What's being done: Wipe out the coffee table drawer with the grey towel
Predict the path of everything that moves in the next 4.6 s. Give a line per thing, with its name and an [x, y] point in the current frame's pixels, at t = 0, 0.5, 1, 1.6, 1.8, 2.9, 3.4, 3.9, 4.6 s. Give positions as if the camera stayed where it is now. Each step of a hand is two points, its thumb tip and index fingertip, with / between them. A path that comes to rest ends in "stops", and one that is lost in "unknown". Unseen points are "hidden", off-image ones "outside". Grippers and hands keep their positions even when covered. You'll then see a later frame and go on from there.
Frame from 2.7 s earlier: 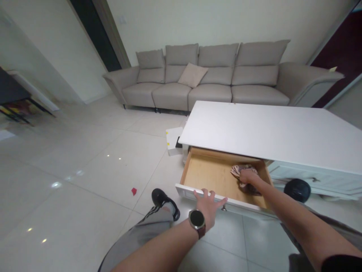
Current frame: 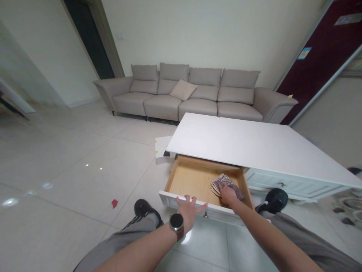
grey patterned towel: [226, 187] [227, 187] [226, 187] [226, 187] [226, 187] [224, 187] [220, 184] [185, 177] [224, 185]
left hand: [192, 217]/[207, 204] [193, 216]/[207, 204] [193, 218]/[207, 204] [194, 218]/[208, 204] [194, 218]/[207, 204] [195, 227]/[207, 204] [195, 229]/[208, 205] [194, 231]/[207, 207] [192, 232]/[206, 201]
right hand: [224, 196]/[219, 183] [223, 195]/[219, 183] [223, 195]/[220, 183] [223, 195]/[220, 182] [223, 196]/[220, 182] [222, 195]/[219, 184] [216, 189]/[215, 183] [186, 187]/[179, 179] [228, 192]/[223, 186]

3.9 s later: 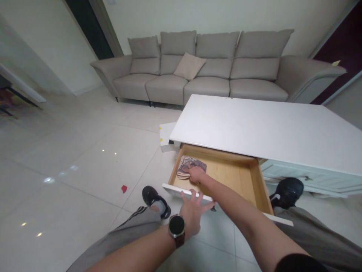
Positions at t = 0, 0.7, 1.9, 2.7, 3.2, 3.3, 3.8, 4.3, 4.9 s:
grey patterned towel: [191, 167] [234, 176] [210, 163] [210, 168] [224, 176] [214, 176] [185, 188] [183, 187] [265, 208]
wooden drawer with white front: [219, 178] [214, 176] [215, 172] [219, 174] [215, 173] [216, 174] [219, 178] [218, 181] [213, 175]
left hand: [200, 226]/[215, 202] [198, 225]/[214, 195] [182, 192]/[182, 189] [184, 194]/[180, 190] [183, 192]/[179, 190] [183, 192]/[180, 190] [155, 189]/[159, 176] [163, 177]/[169, 170] [181, 191]/[185, 187]
right hand: [192, 177]/[185, 169] [238, 184]/[233, 177] [212, 174]/[201, 163] [213, 178]/[202, 169] [226, 185]/[217, 175] [217, 183]/[208, 174] [190, 193]/[177, 186] [183, 197]/[171, 192] [283, 220]/[259, 205]

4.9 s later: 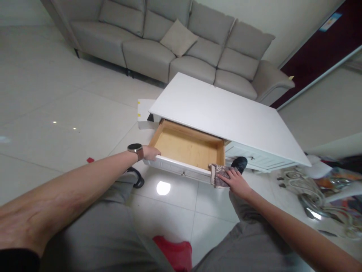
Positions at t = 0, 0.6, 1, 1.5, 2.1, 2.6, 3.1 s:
grey patterned towel: [221, 175] [204, 160] [169, 149] [168, 148] [216, 164] [223, 165] [185, 152]
left hand: [156, 161]/[160, 158] [148, 145]/[149, 141] [131, 145]/[138, 142] [154, 140]/[156, 135] [166, 152]/[161, 151] [167, 151]/[166, 149] [162, 150]/[160, 148]
right hand: [231, 183]/[218, 173] [208, 164]/[198, 155] [166, 152]/[157, 145] [165, 154]/[155, 148] [219, 174]/[210, 163] [220, 174]/[216, 161] [182, 159]/[174, 150]

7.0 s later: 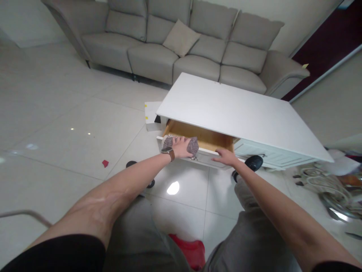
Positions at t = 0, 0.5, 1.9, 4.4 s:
grey patterned towel: [180, 146] [174, 143] hidden [193, 162]
left hand: [195, 155]/[192, 140] [181, 151]/[184, 140] unknown

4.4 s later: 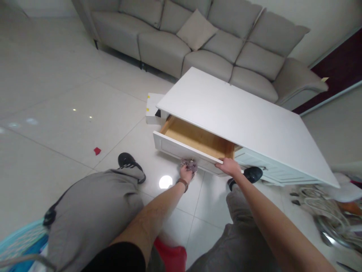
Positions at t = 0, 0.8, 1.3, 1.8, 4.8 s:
grey patterned towel: [188, 165] [180, 161] [211, 172] [203, 165] [197, 159]
left hand: [194, 171]/[191, 166] [180, 161]/[177, 159] [211, 168]/[206, 165] [205, 163]/[203, 161] [184, 138]/[180, 140]
right hand: [217, 164]/[218, 163] [217, 164]/[218, 162] [214, 162]/[218, 163] [207, 180]/[205, 164] [201, 160]/[203, 159]

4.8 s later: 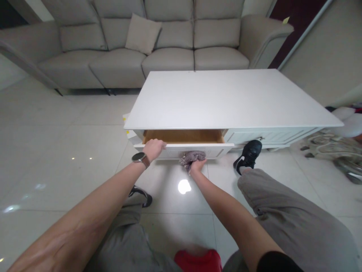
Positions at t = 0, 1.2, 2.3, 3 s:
grey patterned towel: [192, 159] [170, 168] [212, 106] [218, 112]
wooden drawer with white front: [184, 144] [157, 148] [157, 148] [176, 144]
left hand: [165, 147]/[164, 150] [174, 165]/[187, 152] [155, 152]/[158, 155] [160, 155]/[165, 151]
right hand: [195, 158]/[197, 156] [191, 168]/[192, 128] [224, 100]/[227, 102] [217, 146]/[216, 130]

